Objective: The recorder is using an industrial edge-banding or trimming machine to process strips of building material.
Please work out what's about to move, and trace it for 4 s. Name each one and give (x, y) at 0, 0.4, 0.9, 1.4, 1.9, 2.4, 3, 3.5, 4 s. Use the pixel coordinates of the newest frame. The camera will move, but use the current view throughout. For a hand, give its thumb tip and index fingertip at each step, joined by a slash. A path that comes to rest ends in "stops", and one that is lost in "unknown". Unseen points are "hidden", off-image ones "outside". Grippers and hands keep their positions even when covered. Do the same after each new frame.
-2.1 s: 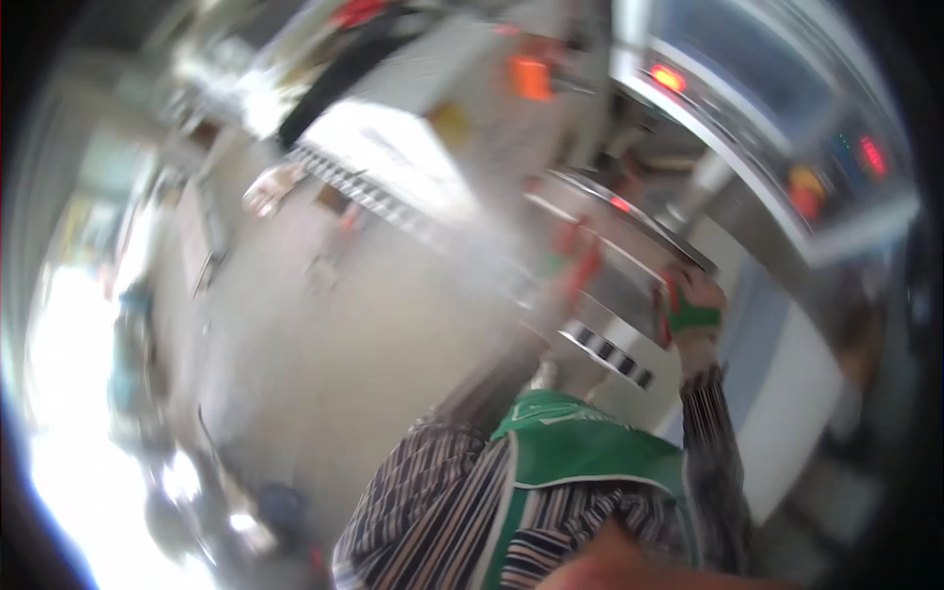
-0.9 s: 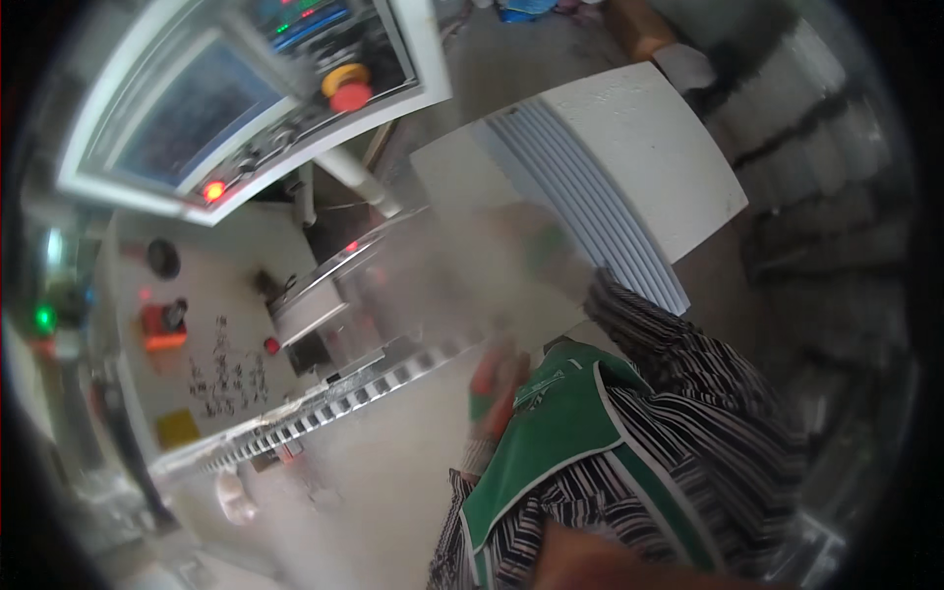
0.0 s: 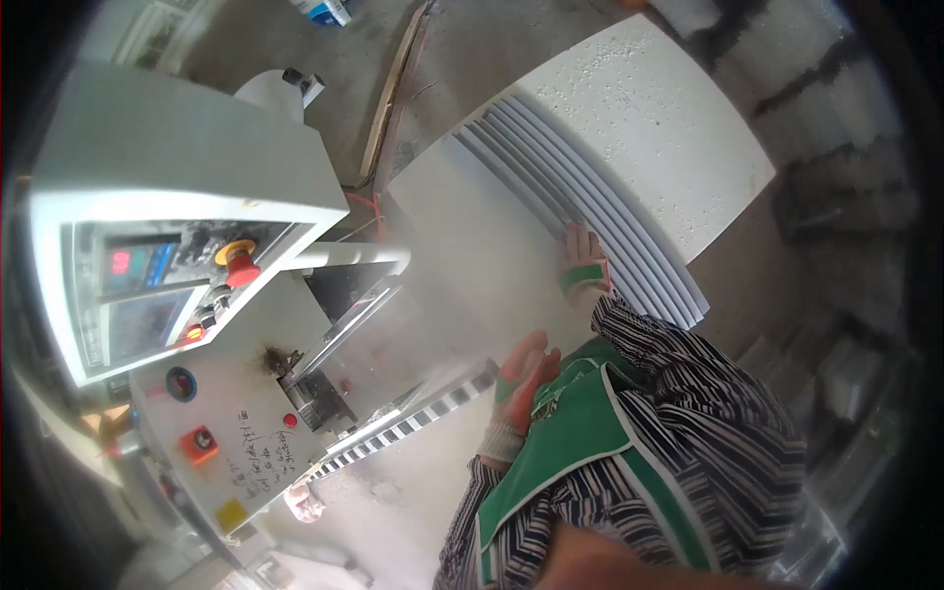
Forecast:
long gray strip: (552, 221) (533, 242) (506, 299) (545, 293) (471, 352) (381, 346) (374, 326) stops
left hand: (538, 352)/(540, 336) (516, 386)/(523, 368) (506, 410)/(516, 388) (532, 387)/(542, 361) (497, 355)/(503, 329) (409, 365)/(389, 350) (405, 321)/(384, 319) (381, 343)/(369, 336) (385, 339)/(372, 333)
right hand: (566, 264)/(567, 234) (549, 284)/(545, 266) (553, 330)/(544, 311) (630, 347)/(621, 316) (618, 331)/(591, 321) (489, 281)/(450, 278) (480, 263)/(450, 253) (479, 270)/(447, 260) (487, 262)/(461, 254)

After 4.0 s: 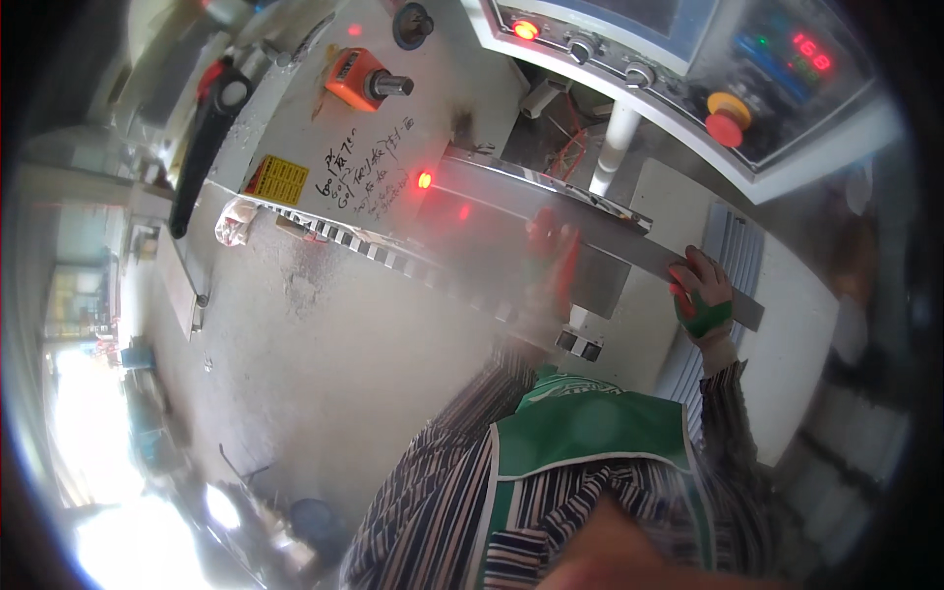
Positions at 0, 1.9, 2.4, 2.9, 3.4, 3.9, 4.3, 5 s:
long gray strip: (587, 224) (538, 201) (493, 192) (465, 178) (493, 189) (500, 190) (500, 190) hidden
long gray strip: (697, 314) (697, 314) (697, 314) (697, 314) (697, 314) (697, 314) (692, 319) (664, 315)
left hand: (568, 236)/(551, 215) (553, 219)/(544, 202) (505, 197)/(493, 181) (535, 311)/(549, 292) (484, 331)/(497, 318) (521, 345)/(532, 329) (540, 350)/(548, 335) (546, 357)/(556, 345)
right hand: (675, 290)/(674, 266) (593, 245)/(586, 228) (630, 264)/(625, 247) (592, 238)/(593, 227) (534, 227)/(532, 209) (647, 269)/(663, 247) (681, 344)/(694, 344) (636, 352)/(651, 347)

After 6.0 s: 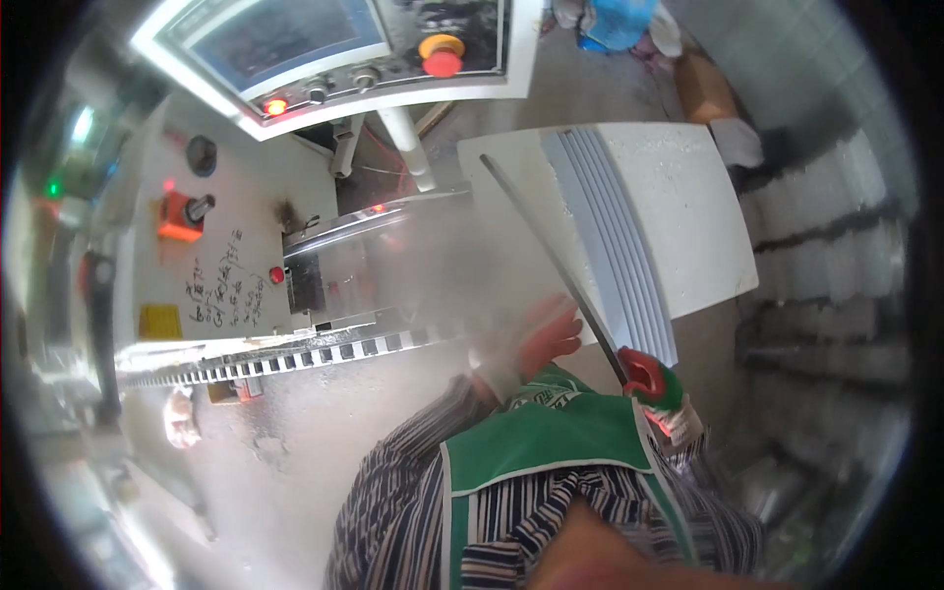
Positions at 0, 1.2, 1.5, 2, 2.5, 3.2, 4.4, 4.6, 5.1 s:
long gray strip: (569, 283) (426, 229) (407, 234) (391, 238) (401, 236) (395, 240) (361, 250) (353, 249) (320, 258)
left hand: (558, 309)/(564, 298) (433, 244)/(410, 242) (456, 239)/(421, 234) (419, 253)/(407, 241) (422, 256)/(401, 248) (417, 252)/(408, 244) (369, 256)/(363, 253) (380, 251)/(374, 245) (352, 265)/(335, 257)
right hand: (629, 395)/(625, 356) (535, 231)/(509, 197) (547, 225)/(528, 200) (528, 218)/(510, 199) (538, 222)/(521, 202) (540, 223)/(525, 208) (442, 248)/(425, 239) (433, 253)/(415, 242) (483, 237)/(470, 223)

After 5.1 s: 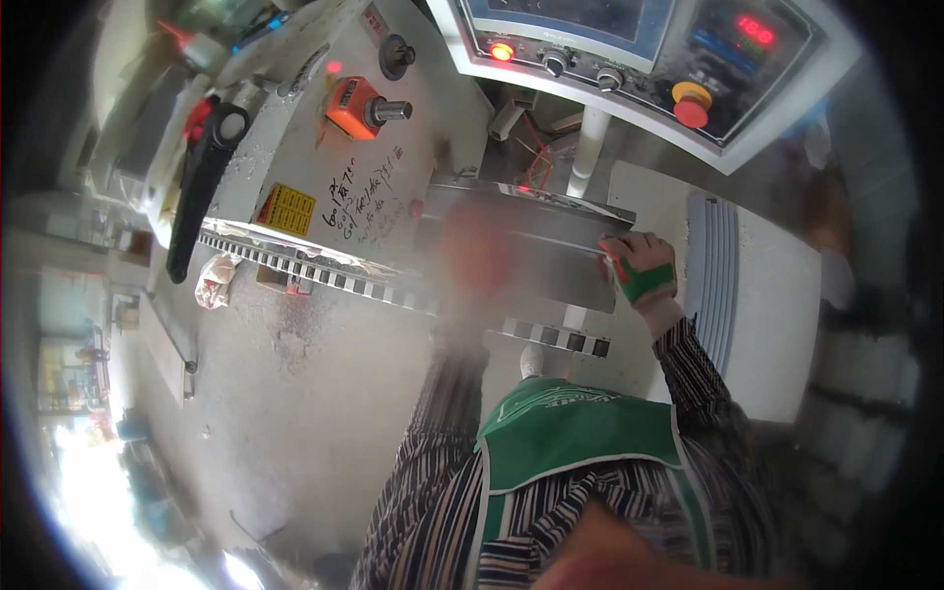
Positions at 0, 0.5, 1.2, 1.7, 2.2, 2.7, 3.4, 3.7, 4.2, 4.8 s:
long gray strip: (695, 274) (695, 274) (695, 274) (705, 301) (670, 303) (673, 305) (627, 365) (680, 328) (604, 308) (567, 233)
left hand: (486, 230)/(471, 213) (497, 320)/(507, 300) (496, 338)/(509, 323) (512, 346)/(522, 331) (557, 348)/(562, 334) (544, 363)/(551, 350) (579, 369)/(586, 350) (626, 364)/(632, 345) (539, 265)/(549, 253) (578, 246)/(545, 226)
right hand: (613, 260)/(609, 242) (562, 245)/(560, 234) (499, 228)/(493, 217) (674, 304)/(700, 289) (647, 342)/(664, 330) (647, 340)/(663, 322) (635, 417)/(645, 389) (674, 423)/(695, 396) (680, 370)/(679, 346) (651, 269)/(641, 239)

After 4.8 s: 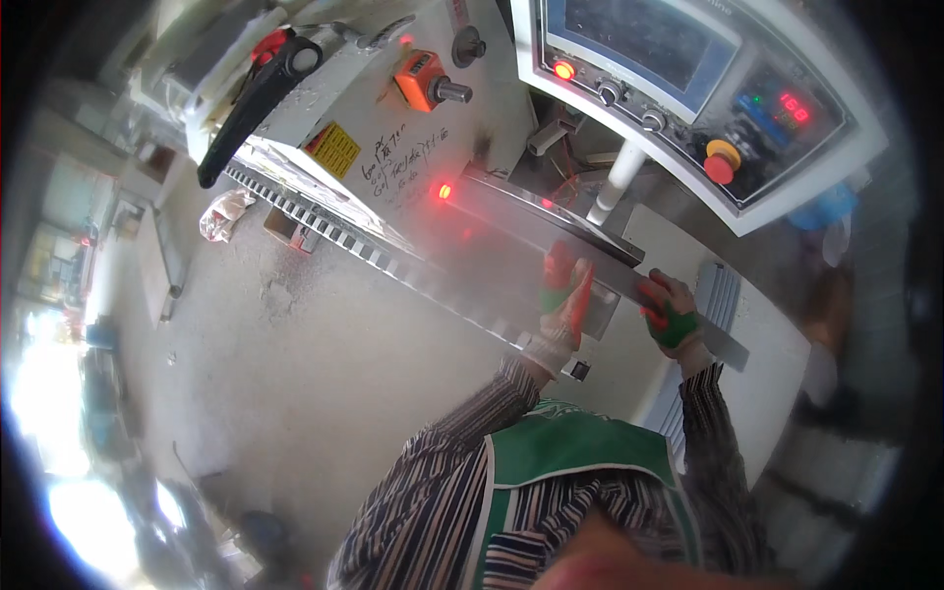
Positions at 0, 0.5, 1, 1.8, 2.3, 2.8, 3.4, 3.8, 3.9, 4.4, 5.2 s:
long gray strip: (580, 254) (587, 251) (586, 257) (585, 253) (579, 251) (539, 230) (509, 214) (527, 219) (539, 218) (515, 204) (460, 177)
long gray strip: (692, 358) (692, 358) (692, 358) (692, 358) (692, 358) (692, 358) (692, 358) (692, 358) (692, 358) (685, 370) (614, 343)
left hand: (585, 271)/(559, 245) (562, 258)/(544, 237) (550, 258)/(534, 238) (556, 260)/(535, 239) (547, 259)/(531, 240) (494, 233)/(489, 218) (514, 227)/(513, 215) (534, 247)/(528, 227) (568, 270)/(564, 248) (553, 253)/(551, 235) (494, 215)/(483, 210)
right hand: (647, 313)/(645, 282) (647, 313)/(649, 283) (641, 315)/(644, 283) (641, 313)/(642, 291) (639, 308)/(635, 296) (579, 276)/(573, 261) (626, 299)/(627, 281) (602, 280)/(600, 269) (591, 275)/(589, 258) (656, 381)/(684, 375) (596, 372)/(603, 361)

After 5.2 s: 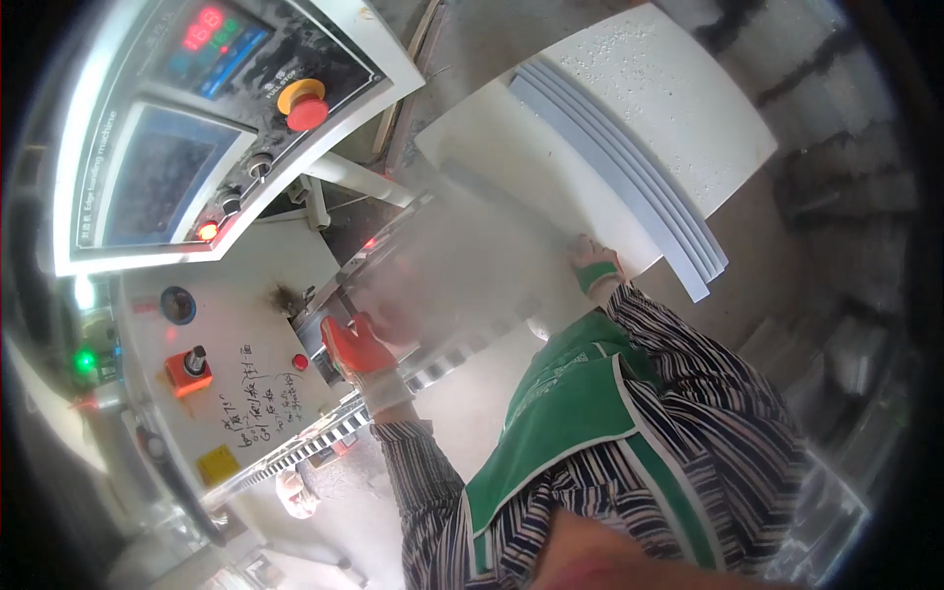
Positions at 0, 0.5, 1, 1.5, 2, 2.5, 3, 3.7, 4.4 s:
long gray strip: (555, 235) (560, 282) (543, 213) (488, 267) (424, 252) stops
left hand: (353, 315)/(347, 321) (376, 314)/(371, 294) (534, 265)/(536, 243) (390, 349)/(393, 320) (413, 293)/(402, 284) (430, 267)/(404, 270) (407, 293)/(388, 291) (407, 293)/(390, 292) (415, 294)/(394, 292)
right hand: (576, 265)/(570, 252) (647, 311)/(629, 289) (650, 271)/(634, 245) (610, 233)/(574, 208) (517, 221)/(477, 199) (525, 199)/(491, 188) (505, 217)/(471, 204) (536, 196)/(507, 182) (538, 197)/(510, 184)

